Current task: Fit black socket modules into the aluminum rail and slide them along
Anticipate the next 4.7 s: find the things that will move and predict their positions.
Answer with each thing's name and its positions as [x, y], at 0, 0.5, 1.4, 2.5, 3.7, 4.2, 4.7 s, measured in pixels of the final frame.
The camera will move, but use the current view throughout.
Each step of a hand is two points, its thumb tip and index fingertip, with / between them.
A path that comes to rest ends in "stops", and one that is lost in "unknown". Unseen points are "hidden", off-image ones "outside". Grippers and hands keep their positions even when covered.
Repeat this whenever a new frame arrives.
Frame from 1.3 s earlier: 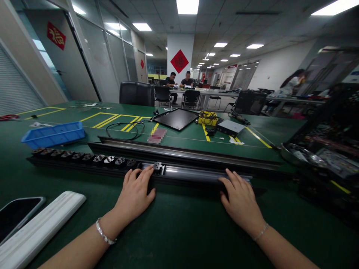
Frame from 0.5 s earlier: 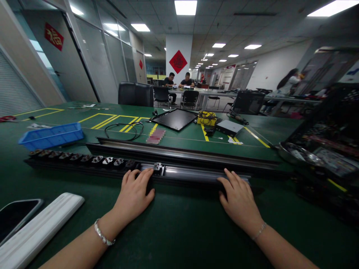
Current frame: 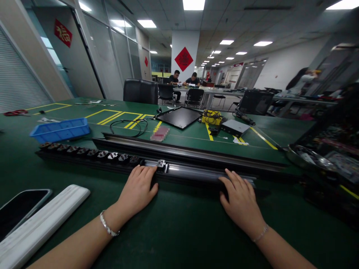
black socket module: [162, 166] [162, 166] [162, 166] [158, 175] [159, 171] stops
left hand: [156, 182]/[158, 168] [157, 177]/[156, 171] [154, 186]/[154, 178] [153, 190]/[155, 180] [155, 191]/[153, 186] stops
right hand: [224, 191]/[220, 179] [220, 192]/[220, 187] [215, 198]/[220, 195] [211, 199]/[211, 192] [209, 196]/[211, 195] stops

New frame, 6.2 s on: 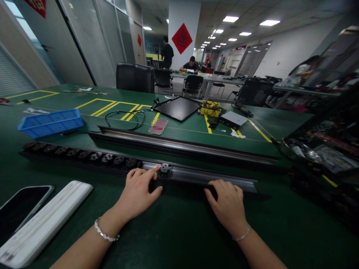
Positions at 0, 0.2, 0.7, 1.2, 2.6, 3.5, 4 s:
left hand: [160, 187]/[156, 182] [159, 187]/[156, 181] [160, 187]/[156, 182] [158, 186]/[155, 180] [155, 180]/[157, 176] [158, 182]/[163, 169] [158, 182]/[164, 170]

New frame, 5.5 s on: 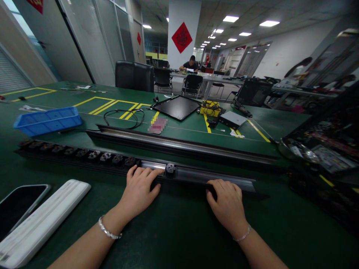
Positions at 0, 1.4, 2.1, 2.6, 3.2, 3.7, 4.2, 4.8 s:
left hand: [157, 183]/[163, 171] [157, 182]/[165, 171] [158, 184]/[167, 171] [164, 194]/[170, 173] [164, 193]/[170, 174] [164, 193]/[171, 175] [165, 193]/[171, 175] [166, 190]/[172, 176]
right hand: [210, 190]/[207, 185] [210, 190]/[207, 185] [210, 190]/[207, 185] [210, 190]/[208, 185] [210, 190]/[207, 185] [210, 190]/[207, 185] [210, 190]/[207, 184] [200, 193]/[194, 179]

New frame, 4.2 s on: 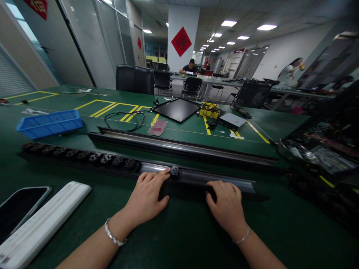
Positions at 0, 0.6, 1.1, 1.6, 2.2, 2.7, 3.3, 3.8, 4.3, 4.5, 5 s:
left hand: [165, 195]/[171, 177] [166, 191]/[171, 178] [164, 189]/[171, 178] stops
right hand: [209, 192]/[207, 186] [200, 195]/[194, 181] [189, 191]/[179, 178] [188, 191]/[180, 178] [189, 191]/[181, 179] stops

